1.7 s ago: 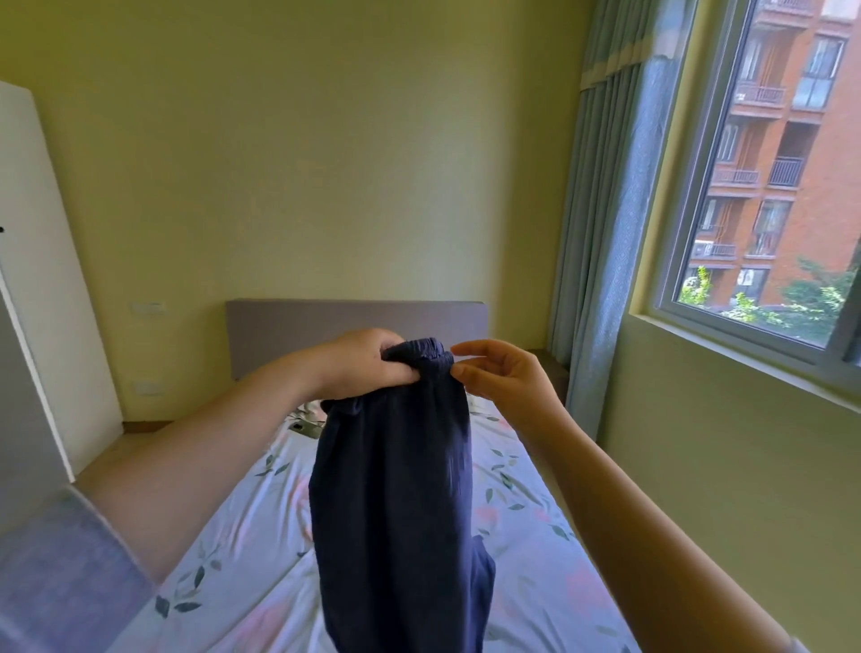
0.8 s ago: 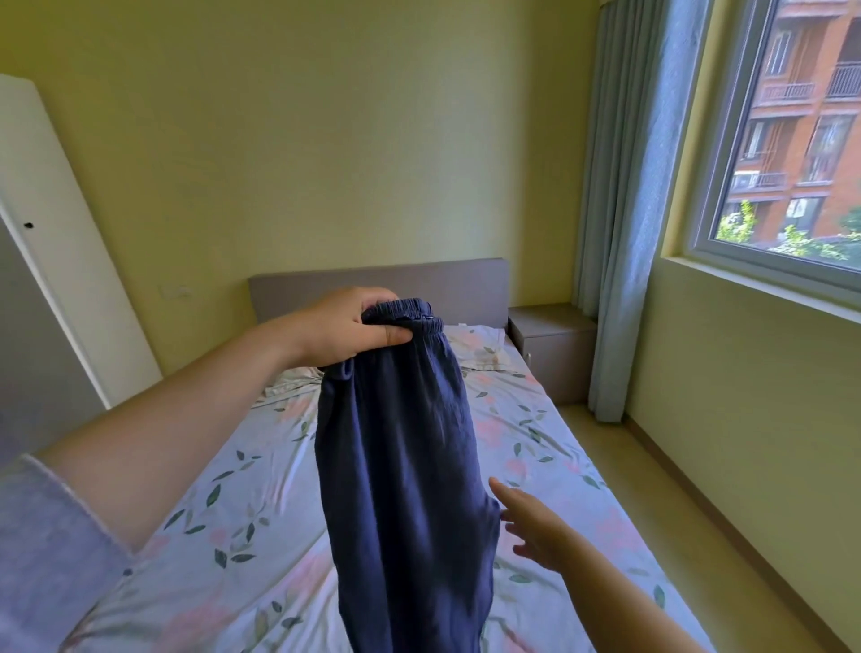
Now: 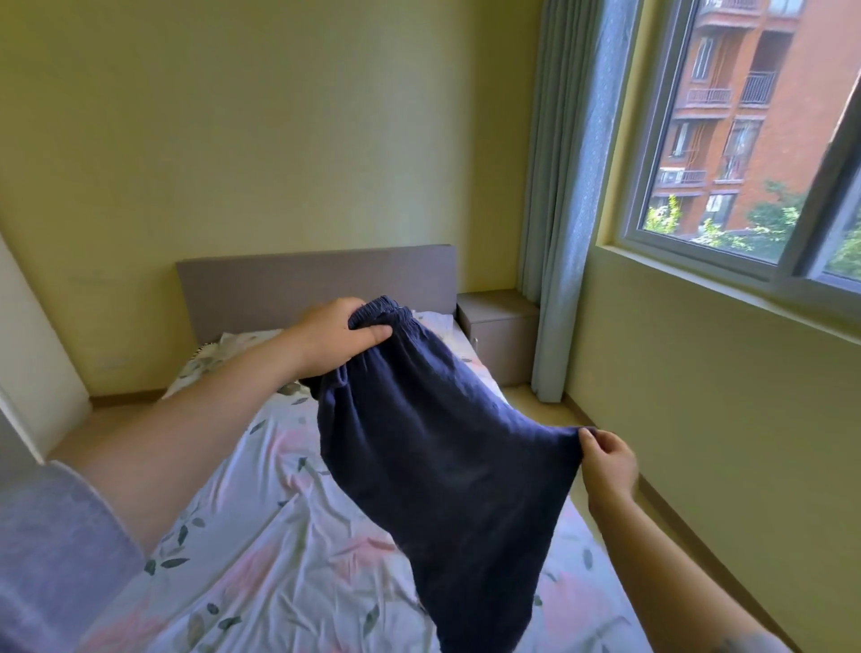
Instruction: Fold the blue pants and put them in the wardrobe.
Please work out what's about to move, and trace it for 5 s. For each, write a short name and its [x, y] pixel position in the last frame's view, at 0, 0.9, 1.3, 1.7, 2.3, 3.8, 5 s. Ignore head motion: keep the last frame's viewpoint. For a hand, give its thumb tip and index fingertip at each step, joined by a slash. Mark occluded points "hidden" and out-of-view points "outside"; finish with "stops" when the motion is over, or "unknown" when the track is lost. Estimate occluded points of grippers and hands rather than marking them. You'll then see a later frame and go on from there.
blue pants: [464, 491] outside outside outside outside outside outside
left hand: [392, 327]/[380, 329] [339, 649]/outside outside outside outside outside outside
right hand: [582, 435]/[578, 437] [521, 617]/[518, 634] outside outside outside outside outside

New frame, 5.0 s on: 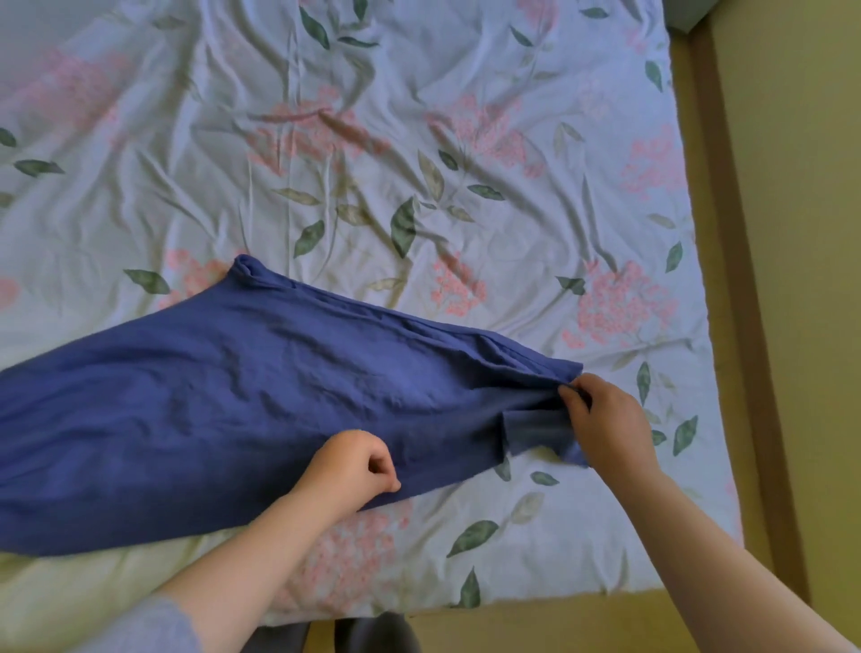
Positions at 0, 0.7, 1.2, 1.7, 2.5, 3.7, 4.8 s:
blue pants: [269, 411] [266, 407] [267, 381] [275, 390] [316, 398] [397, 396] [478, 417]
left hand: [396, 479]/[387, 482] [288, 283]/[288, 292] [358, 412]/[363, 402] [387, 481]/[382, 449] [383, 514]/[381, 501] [467, 309]/[461, 316] [581, 328]/[580, 327]
right hand: [567, 384]/[574, 406] [509, 233]/[512, 220] [513, 367]/[516, 350] [559, 443]/[572, 433] [598, 454]/[608, 446] [587, 315]/[585, 320] [615, 427]/[618, 452]

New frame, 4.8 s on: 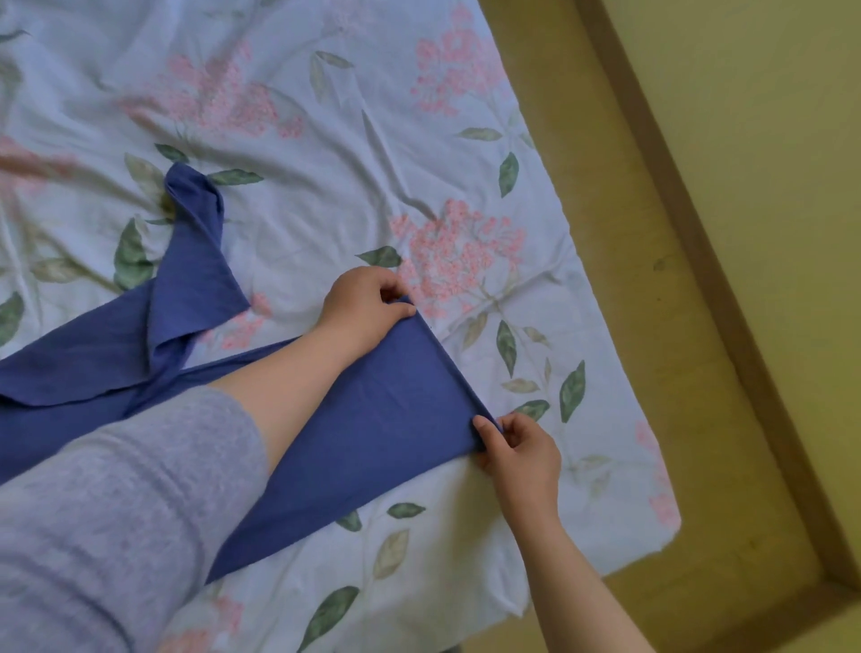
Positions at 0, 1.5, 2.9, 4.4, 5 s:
blue pants: [289, 471] outside outside [63, 533] [23, 527]
left hand: [409, 306]/[407, 305] outside outside [107, 386]/[101, 399] [200, 416]/[190, 394]
right hand: [481, 413]/[492, 443] [48, 449]/[42, 453] [192, 517]/[169, 521] [291, 373]/[278, 387] [396, 367]/[372, 388]

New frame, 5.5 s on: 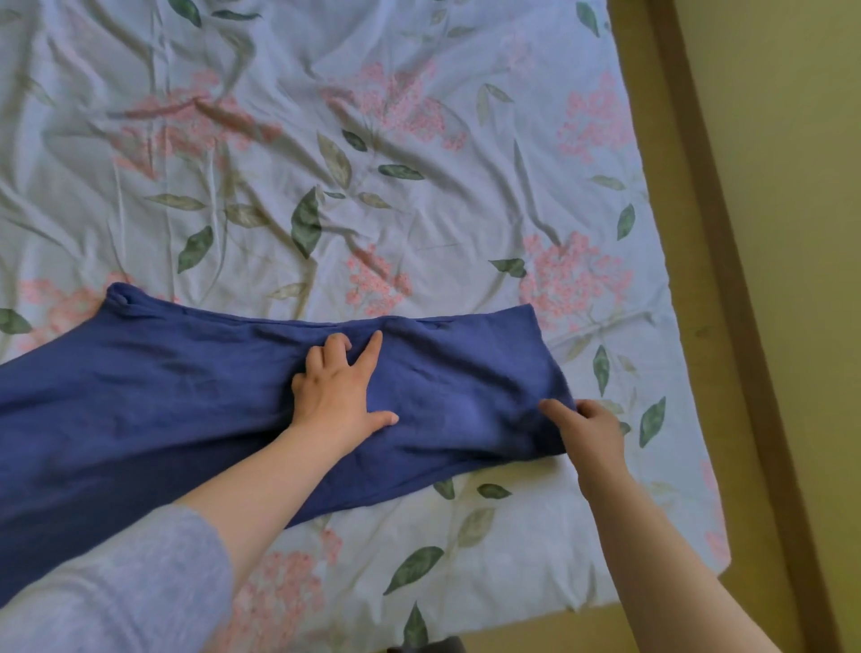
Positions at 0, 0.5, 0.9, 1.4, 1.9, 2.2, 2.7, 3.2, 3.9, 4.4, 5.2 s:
blue pants: [229, 417] [244, 394] [239, 384] [260, 404] [263, 419] [261, 421] [267, 423] [238, 424] [238, 424] [238, 424] [268, 420]
left hand: [401, 409]/[374, 325] [439, 324]/[419, 298] [427, 303]/[417, 302] [492, 372]/[473, 369] [435, 486]/[438, 482] [432, 465]/[420, 450] [441, 496]/[429, 484] [381, 489]/[385, 488] [23, 597]/[28, 587] outside outside
right hand: [547, 407]/[562, 423] [517, 320]/[527, 323] [540, 314]/[544, 309] [555, 410]/[562, 426] [570, 404]/[578, 418] [567, 407]/[575, 416] [568, 409]/[574, 418] [508, 421]/[507, 417] [134, 480]/[127, 474] outside/[4, 492] [111, 464]/[128, 440]

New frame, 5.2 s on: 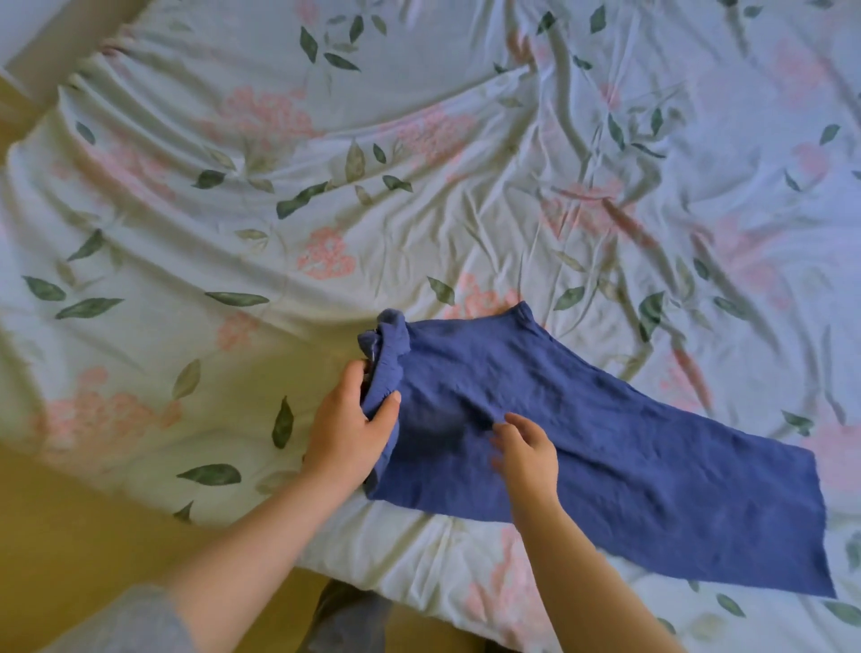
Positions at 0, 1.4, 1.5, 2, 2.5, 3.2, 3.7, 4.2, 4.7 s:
blue pants: [565, 444] [560, 446] [565, 442] [569, 458] [592, 457] [566, 457] [575, 460] [577, 462] [578, 451]
left hand: [395, 394]/[384, 384] [691, 516]/[681, 497] [681, 507]/[675, 494] [637, 431]/[635, 392] [673, 543]/[622, 435] [504, 530]/[462, 485] [483, 485]/[461, 464] [482, 476]/[474, 462] [441, 531]/[446, 503]
right hand: [504, 427]/[505, 414] [755, 538]/[747, 529] [741, 520]/[727, 512] [679, 485]/[695, 487] [709, 459]/[698, 464] [510, 349]/[511, 348] [543, 372]/[537, 365] [554, 366]/[541, 362] [609, 464]/[613, 472]

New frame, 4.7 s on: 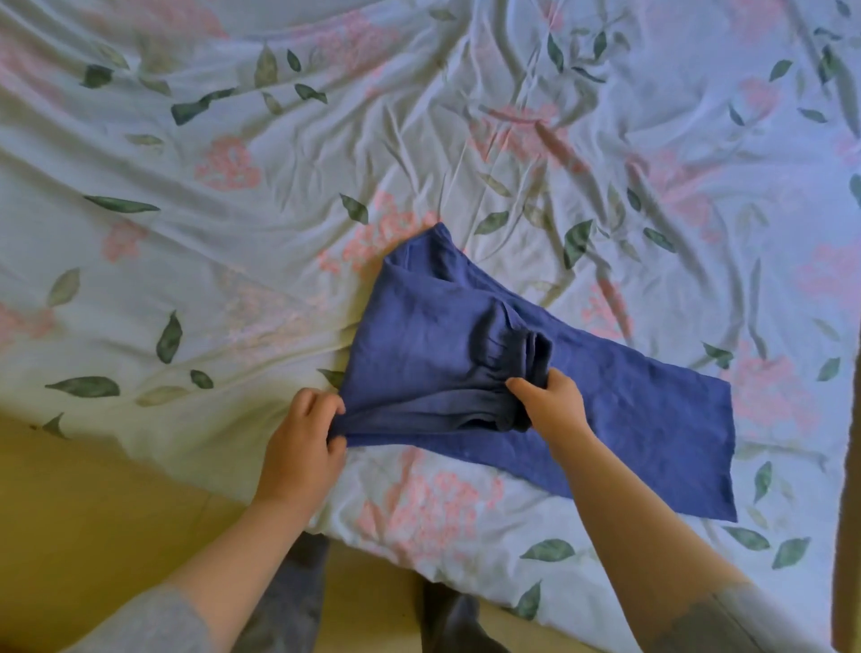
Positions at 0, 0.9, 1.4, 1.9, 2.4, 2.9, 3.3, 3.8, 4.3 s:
blue pants: [498, 384] [506, 397] [502, 380] [502, 380] [537, 354] [551, 412] [492, 381] [455, 368] [455, 378]
left hand: [334, 449]/[340, 420] [394, 402]/[368, 425] [568, 401]/[568, 403] [715, 416]/[711, 375] [716, 399]/[713, 381] [725, 370]/[732, 374] [615, 286]/[628, 299] [440, 257]/[455, 264] [408, 288]/[409, 277]
right hand: [512, 384]/[518, 394] [523, 355]/[554, 345] [677, 472]/[680, 469] [720, 504]/[729, 505] [717, 498]/[730, 521] [749, 499]/[758, 523] [673, 435]/[690, 463] [467, 378]/[487, 401] [372, 384]/[392, 395]

